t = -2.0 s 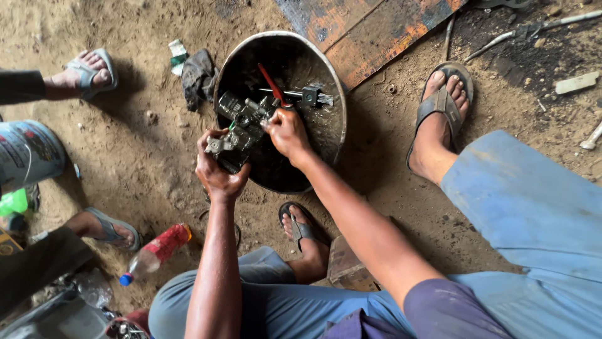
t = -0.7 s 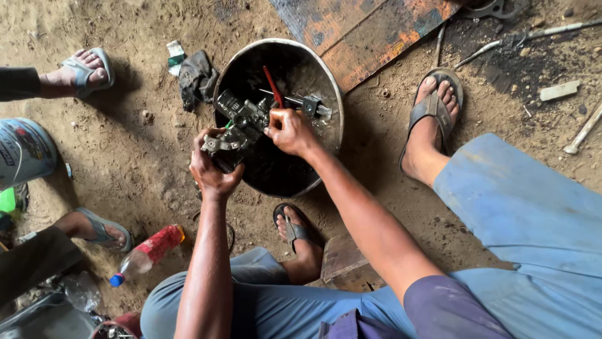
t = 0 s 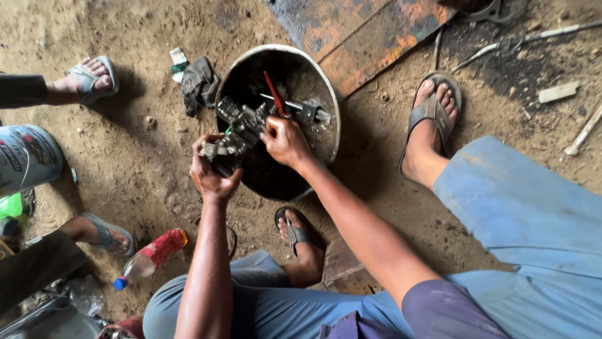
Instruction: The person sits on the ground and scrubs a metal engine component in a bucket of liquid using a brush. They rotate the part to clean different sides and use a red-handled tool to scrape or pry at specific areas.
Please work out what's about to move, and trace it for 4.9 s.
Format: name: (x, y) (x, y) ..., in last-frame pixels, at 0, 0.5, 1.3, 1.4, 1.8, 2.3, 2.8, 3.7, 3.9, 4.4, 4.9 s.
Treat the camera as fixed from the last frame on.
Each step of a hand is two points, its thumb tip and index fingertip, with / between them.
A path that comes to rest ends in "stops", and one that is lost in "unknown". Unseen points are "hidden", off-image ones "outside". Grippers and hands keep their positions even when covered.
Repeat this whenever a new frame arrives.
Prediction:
small metal scraper: (262, 135) (260, 128) (262, 134) (259, 130) (261, 130) (263, 130) (265, 130) (271, 130) (274, 135) (271, 127) (263, 116)
right hand: (260, 134)/(269, 135) (263, 127)/(270, 130) (262, 133)/(272, 136) (260, 129)/(267, 135) (267, 130)/(270, 131) (263, 126)/(271, 127) (267, 131)/(275, 134) (281, 125)/(281, 124) (272, 133)/(276, 134) (277, 126)/(277, 126) (276, 128)/(266, 115)

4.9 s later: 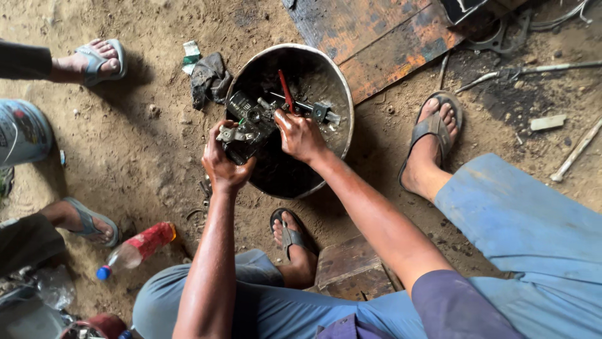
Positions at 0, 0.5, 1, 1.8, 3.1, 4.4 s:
metal engine component: (248, 127) (251, 126) (252, 125) (256, 127) (253, 132) (260, 156)
red-handled brush: (289, 99) (289, 99) (289, 99) (289, 99) (289, 99) (301, 115)
small metal scraper: (276, 112) (273, 107) (301, 109) hidden hidden hidden
left hand: (250, 150)/(230, 122) (253, 148)/(233, 120) (253, 153)/(234, 122) (251, 156)/(237, 123) (250, 155)/(235, 124) (272, 194)/(264, 167)
right hand: (287, 125)/(279, 112) (285, 122)/(279, 117) (310, 107)/(308, 105) (307, 94)/(304, 89) (294, 92)/(292, 90) (298, 109)/(311, 96)

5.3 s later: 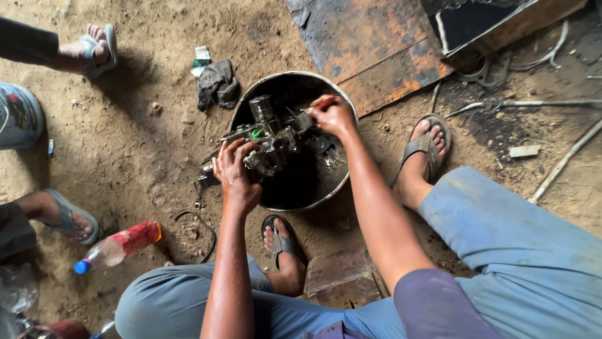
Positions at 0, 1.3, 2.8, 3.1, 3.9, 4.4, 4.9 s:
metal engine component: (262, 148) (257, 147) (243, 161) (247, 170) (245, 155) stops
red-handled brush: (313, 112) (316, 116) (341, 132) (330, 144) (305, 138) (316, 139) (292, 164)
left hand: (254, 178)/(254, 146) (249, 170)/(249, 132) (267, 174)/(243, 133) (278, 173)/(241, 136) (278, 159)/(239, 123) stops
right hand: (308, 111)/(311, 109) (300, 116)/(308, 114) (326, 122)/(331, 122) (316, 140)/(323, 127) (282, 141)/(279, 130) (299, 137)/(300, 126) (280, 158)/(272, 149)

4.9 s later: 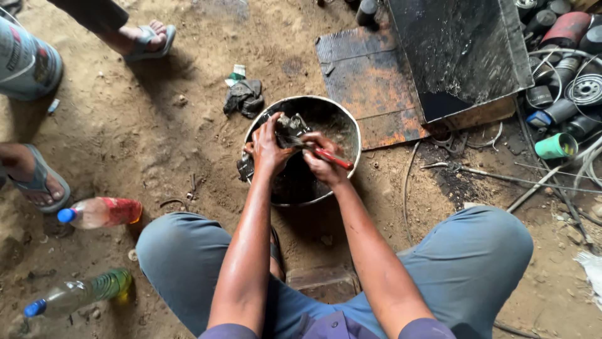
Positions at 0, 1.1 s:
red-handled brush: (320, 153) (337, 155)
right hand: (309, 147)/(307, 137) (320, 159)/(321, 149)

